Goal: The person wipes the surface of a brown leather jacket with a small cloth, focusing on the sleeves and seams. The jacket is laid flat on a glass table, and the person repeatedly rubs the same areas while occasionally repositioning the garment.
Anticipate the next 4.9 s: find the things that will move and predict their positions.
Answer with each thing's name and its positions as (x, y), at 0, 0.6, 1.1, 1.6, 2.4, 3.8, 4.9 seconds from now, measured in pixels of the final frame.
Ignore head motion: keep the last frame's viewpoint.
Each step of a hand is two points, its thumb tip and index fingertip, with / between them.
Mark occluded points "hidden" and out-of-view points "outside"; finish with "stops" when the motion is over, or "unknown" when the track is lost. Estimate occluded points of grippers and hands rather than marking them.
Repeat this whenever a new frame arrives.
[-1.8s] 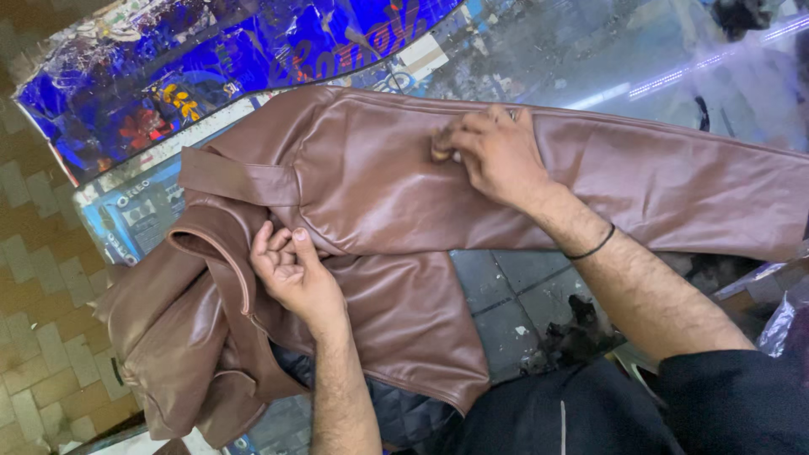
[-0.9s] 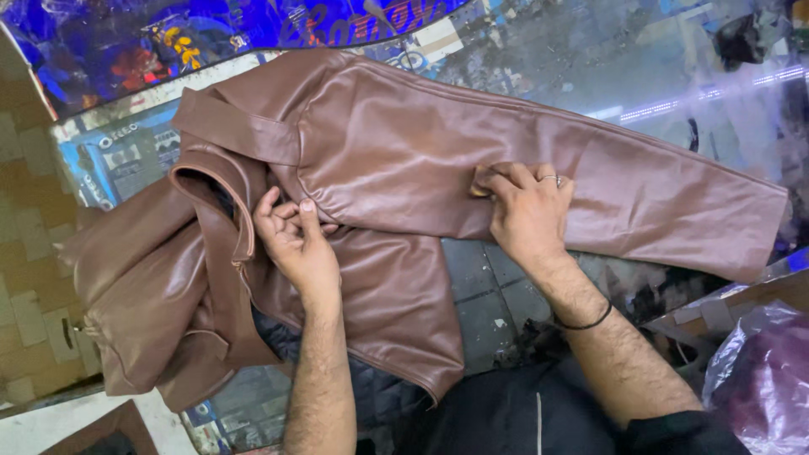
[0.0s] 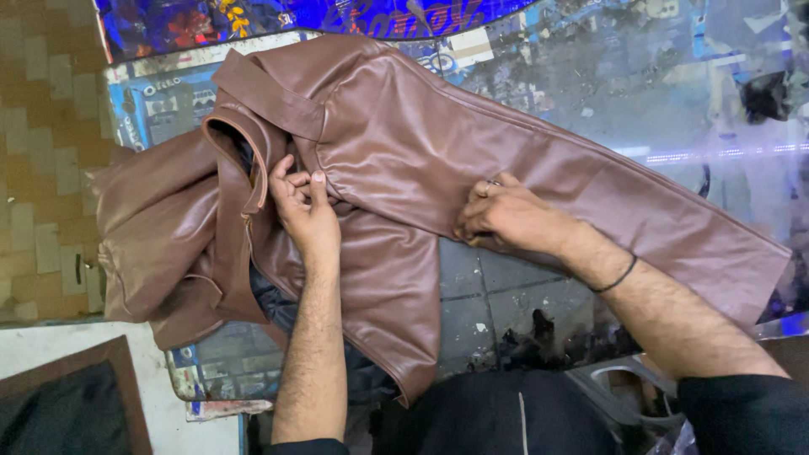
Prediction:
small stained yellow sponge: (470, 227) (525, 201) (507, 189) (482, 209) (456, 182) (511, 222) (576, 201)
left hand: (322, 173)/(292, 155) (484, 251)/(470, 239) (487, 245)/(483, 243) (483, 250)/(484, 245) (485, 250)/(486, 248) (488, 246)/(485, 249) (532, 275)/(520, 262)
right hand: (473, 250)/(466, 240) (538, 220)/(525, 205) (527, 211)/(514, 198) (513, 204)/(488, 202) (474, 203)/(451, 195) (528, 234)/(509, 232) (599, 221)/(576, 208)

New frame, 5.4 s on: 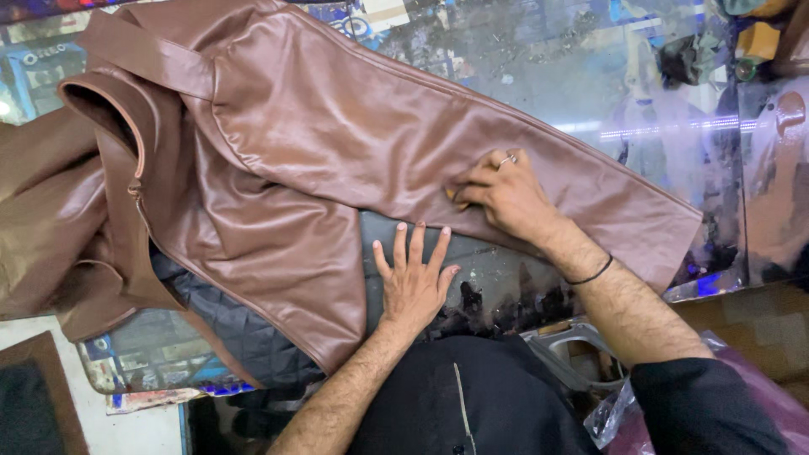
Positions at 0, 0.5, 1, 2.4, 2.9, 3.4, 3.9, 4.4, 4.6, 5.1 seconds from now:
small stained yellow sponge: (456, 192) (492, 188) (473, 207) (685, 287) (795, 282) outside outside stops
left hand: (457, 270)/(446, 231) (460, 267)/(450, 228) (469, 269)/(463, 230) (477, 267)/(472, 237) unknown
right hand: (461, 212)/(452, 201) (517, 202)/(498, 196) (503, 210)/(486, 201) (678, 300)/(685, 285) (772, 294)/(806, 290) outside (691, 65)/(697, 50) (686, 52)/(710, 50) (696, 59)/(703, 50) (693, 56)/(705, 47)

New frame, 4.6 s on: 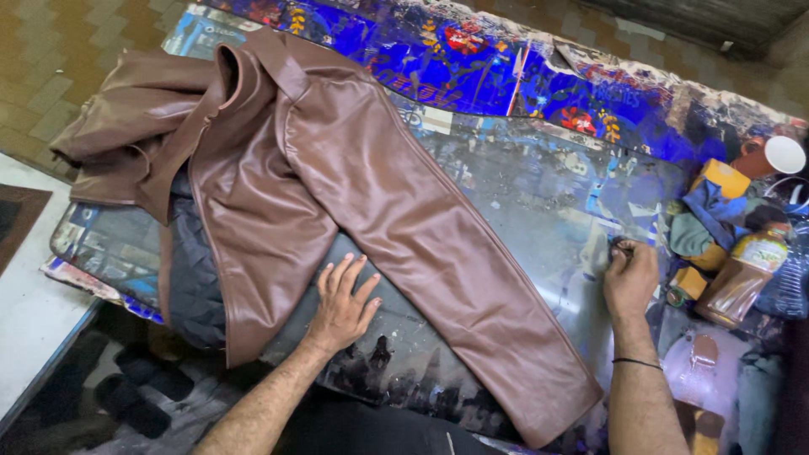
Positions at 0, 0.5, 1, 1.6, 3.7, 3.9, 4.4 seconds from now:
brown leather jacket: (301, 190) (301, 190) (301, 190) (300, 175) (291, 114) (323, 129) (319, 145)
dark crumpled rag: (619, 250) (619, 245) (621, 229) (617, 267) stops
left hand: (377, 301)/(376, 274) (376, 299)/(375, 275) (374, 299)/(374, 276) (295, 122)/(277, 96) outside outside (349, 160)/(347, 145)
right hand: (618, 251)/(623, 247) (618, 251)/(627, 249) (614, 233)/(627, 242) (618, 346)/(638, 344) (598, 428)/(567, 386) (586, 363)/(565, 338) (575, 366)/(562, 338)

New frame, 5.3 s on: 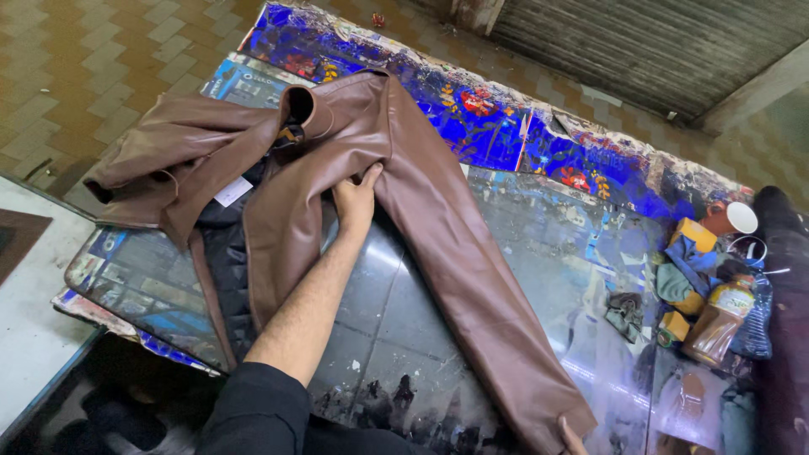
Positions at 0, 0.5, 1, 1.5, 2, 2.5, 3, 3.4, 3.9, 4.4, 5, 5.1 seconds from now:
brown leather jacket: (348, 177) (360, 204) (351, 185) (401, 182) stops
small stained yellow sponge: (683, 449) (683, 449) (683, 449) (683, 449) outside outside outside outside outside (598, 395) (563, 398) (593, 422)
left hand: (380, 165)/(359, 156) (390, 214)/(370, 208) (406, 241)/(405, 207) (506, 349)/(524, 309) (567, 452)/(596, 415) (568, 452)/(594, 416) outside/(589, 427) (504, 395)/(532, 368) (492, 387)/(523, 359) (489, 385)/(518, 359) stops
right hand: (567, 408)/(573, 379) (587, 426)/(589, 398) (591, 444)/(608, 421) outside outside outside outside outside outside (608, 418)/(609, 409) (584, 418)/(578, 407) (590, 428)/(589, 418)

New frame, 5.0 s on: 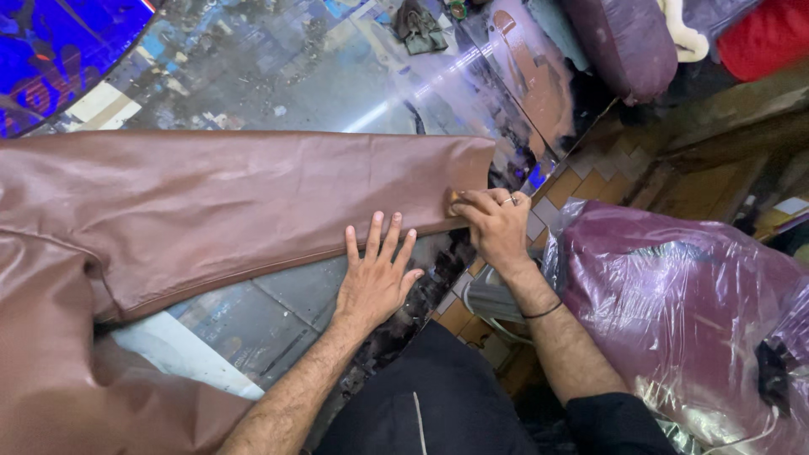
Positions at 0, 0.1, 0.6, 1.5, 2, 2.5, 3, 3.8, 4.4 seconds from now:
small stained yellow sponge: (456, 202) (485, 191) (469, 214) (492, 155) (458, 185) (472, 158) (445, 165) (456, 172) (446, 201)
left hand: (422, 273)/(412, 231) (422, 273)/(412, 232) (422, 274)/(414, 232) (420, 276)/(414, 238) (363, 257)/(352, 227) (342, 260)/(329, 233) (346, 263)/(331, 233) (348, 268)/(335, 234) (352, 272)/(340, 234)
right hand: (480, 200)/(470, 199) (489, 201)/(482, 197) (487, 222)/(481, 217) (494, 161)/(490, 155) (476, 189)/(475, 174) (472, 165)/(469, 157) (459, 172)/(452, 164) (455, 181)/(444, 177) (446, 217)/(433, 211)

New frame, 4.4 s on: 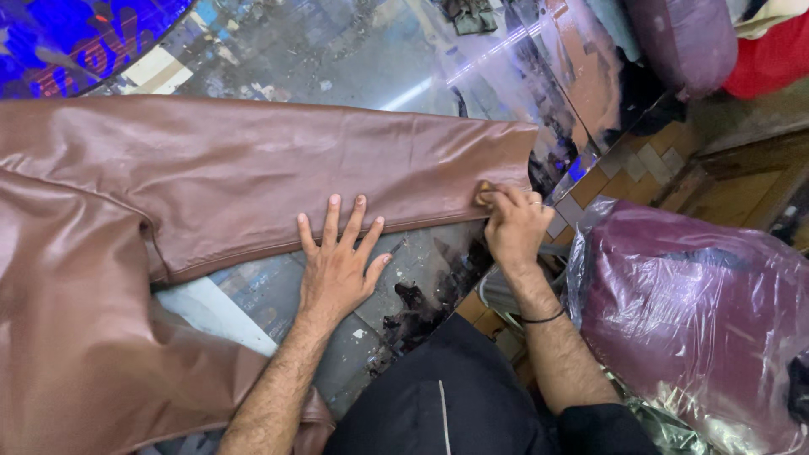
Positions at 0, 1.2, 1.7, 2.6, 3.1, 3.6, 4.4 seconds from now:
small stained yellow sponge: (484, 193) (499, 182) (487, 173) (451, 201) (472, 196) (495, 176) (450, 151)
right hand: (485, 211)/(473, 203) (492, 198)/(490, 186) (494, 187)/(480, 182) (466, 206)/(455, 202) (484, 204)/(472, 198) (499, 190)/(491, 184) (458, 161)/(450, 156)

